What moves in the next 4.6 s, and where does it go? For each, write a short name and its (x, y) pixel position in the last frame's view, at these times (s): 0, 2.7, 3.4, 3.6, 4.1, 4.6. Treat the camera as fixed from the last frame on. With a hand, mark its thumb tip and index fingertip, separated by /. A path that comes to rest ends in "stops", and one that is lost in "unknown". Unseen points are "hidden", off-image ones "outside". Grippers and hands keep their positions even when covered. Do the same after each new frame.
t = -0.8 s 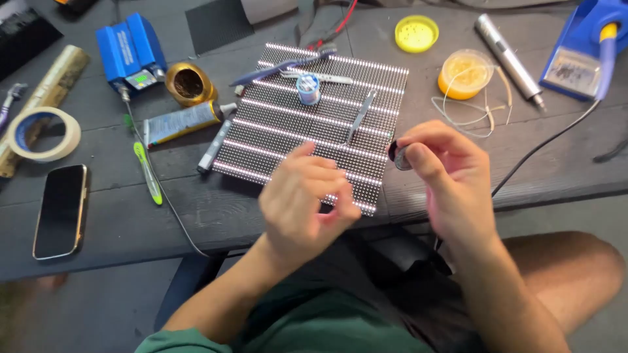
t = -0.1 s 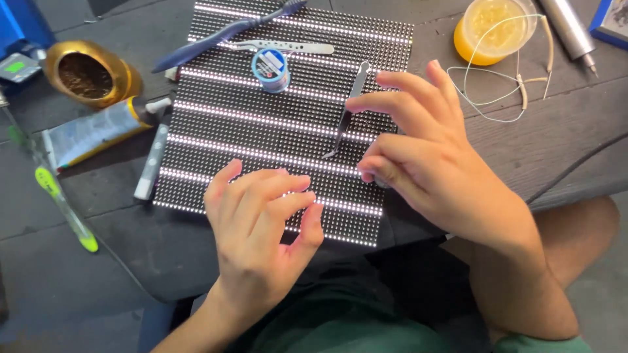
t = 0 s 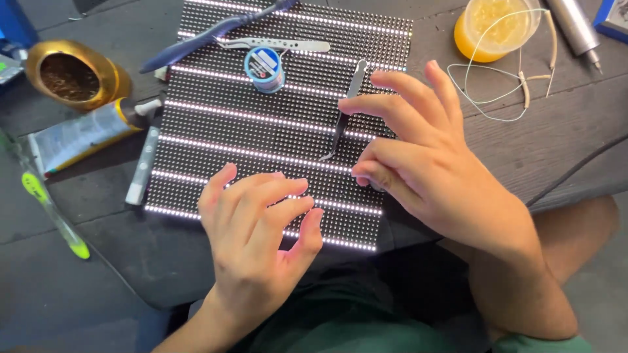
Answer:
round desoldering wick spool with red and white label: (376, 183) (390, 188) stops
small blue solder wire spool: (264, 69) (264, 69) (291, 100) (302, 144) (129, 94) (3, 57)
yellow and blue soldering iron: hidden outside (613, 232) (576, 202) (546, 187) (535, 187)
left hand: (314, 204)/(308, 210) (289, 211)/(283, 186) (333, 137)/(344, 89) (339, 162)/(336, 141) outside outside/(12, 79)
right hand: (356, 167)/(370, 180) outside outside (581, 265)/(581, 224) (545, 245)/(549, 211) (530, 250)/(536, 217)

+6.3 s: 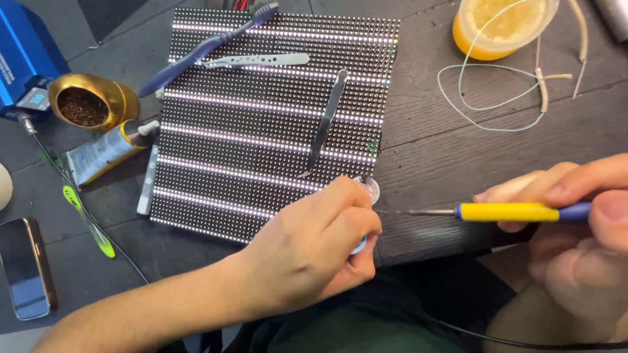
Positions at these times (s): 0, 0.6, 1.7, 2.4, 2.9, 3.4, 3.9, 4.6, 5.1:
small blue solder wire spool: (358, 244) (332, 229) (362, 220) (380, 221) (385, 215) stops
yellow and blue soldering iron: (520, 212) (515, 198) (458, 260) (454, 269) (442, 291) (442, 293) (428, 312) stops
left hand: (363, 227)/(369, 228) (352, 224)/(342, 218) (381, 239)/(368, 226) (402, 220)/(388, 226) (408, 215)/(393, 219) (411, 209)/(394, 219) stops
right hand: (610, 201)/(559, 201) (588, 190)/(552, 190) (457, 303)/(439, 283) (471, 298)/(440, 294) (442, 311)/(444, 311) (463, 301)/(445, 315) (436, 333)/(458, 325) (430, 333)/(454, 325) (429, 336)/(457, 325)

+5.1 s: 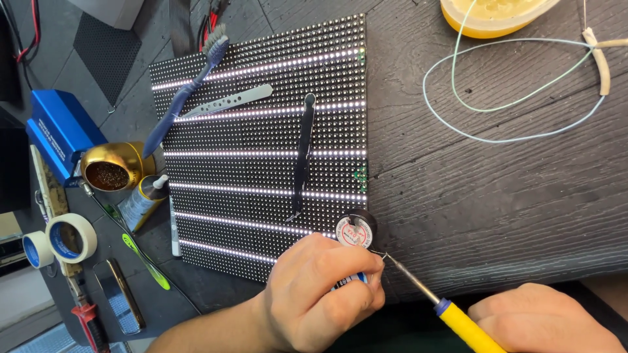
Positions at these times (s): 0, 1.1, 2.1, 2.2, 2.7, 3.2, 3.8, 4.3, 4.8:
small blue solder wire spool: (352, 280) (301, 291) (216, 171) stops
black curved tweezers: (303, 157) (303, 157) (302, 170) (298, 170) (199, 229) (282, 302) (306, 310) (309, 307) (308, 305)
left hand: (378, 275)/(361, 289) (328, 296)/(321, 268) (286, 196)/(273, 172) (278, 191)/(272, 169) (214, 262)/(223, 234) (301, 313)/(285, 303) (328, 289)/(310, 292) (334, 282)/(314, 287) (331, 280)/(314, 287)
right hand: outside/(510, 352) outside outside outside/(500, 342) outside (475, 345)/(502, 343) outside/(505, 351) stops

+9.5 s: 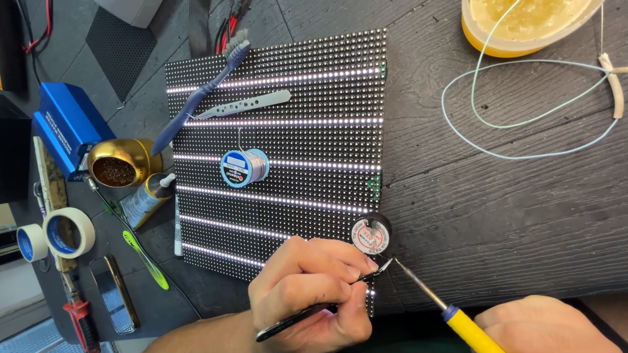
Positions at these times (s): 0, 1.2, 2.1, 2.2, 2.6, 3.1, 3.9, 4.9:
yellow and blue soldering iron: (476, 333) (476, 333) (476, 333) (476, 333) (476, 333) (476, 333) (480, 332) outside
black curved tweezers: (325, 306) (326, 307) (325, 308) (325, 307) (325, 307) (325, 307) (312, 316) outside
left hand: (363, 283)/(343, 290) (363, 283)/(344, 294) (364, 285)/(346, 293) (363, 284)/(345, 292) (364, 282)/(345, 292) (361, 284)/(343, 292) (349, 294)/(330, 305) outside

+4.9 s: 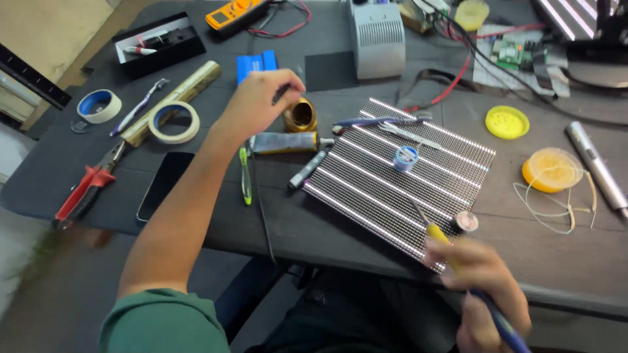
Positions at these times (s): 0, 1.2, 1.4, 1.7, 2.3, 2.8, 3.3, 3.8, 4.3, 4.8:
round desoldering wick spool with red and white label: (466, 222) (466, 222) (466, 222) (466, 222) (466, 222) (477, 182) (480, 175) (490, 168) stops
yellow and blue soldering iron: (444, 243) (313, 117) (519, 168) outside outside (625, 210) (600, 206) (598, 206) (577, 205) (560, 227)
black curved tweezers: (281, 93) (265, 97) (279, 77) (453, 180) (513, 185) (500, 155) (493, 151) (530, 141) (488, 160) (479, 157)
left hand: (298, 92)/(300, 93) (285, 104)/(285, 97) (292, 75)/(301, 81) (463, 221)/(468, 196) (512, 234)/(528, 206) (507, 182)/(517, 168) (499, 172)/(509, 162) (548, 141)/(532, 132) (502, 154)/(498, 169) (491, 159)/(494, 160)
right hand: (470, 298)/(444, 284) (320, 124)/(306, 126) (531, 195)/(514, 206) outside outside outside outside/(606, 230) outside/(602, 228) (616, 229)/(574, 228) (567, 252)/(564, 248)

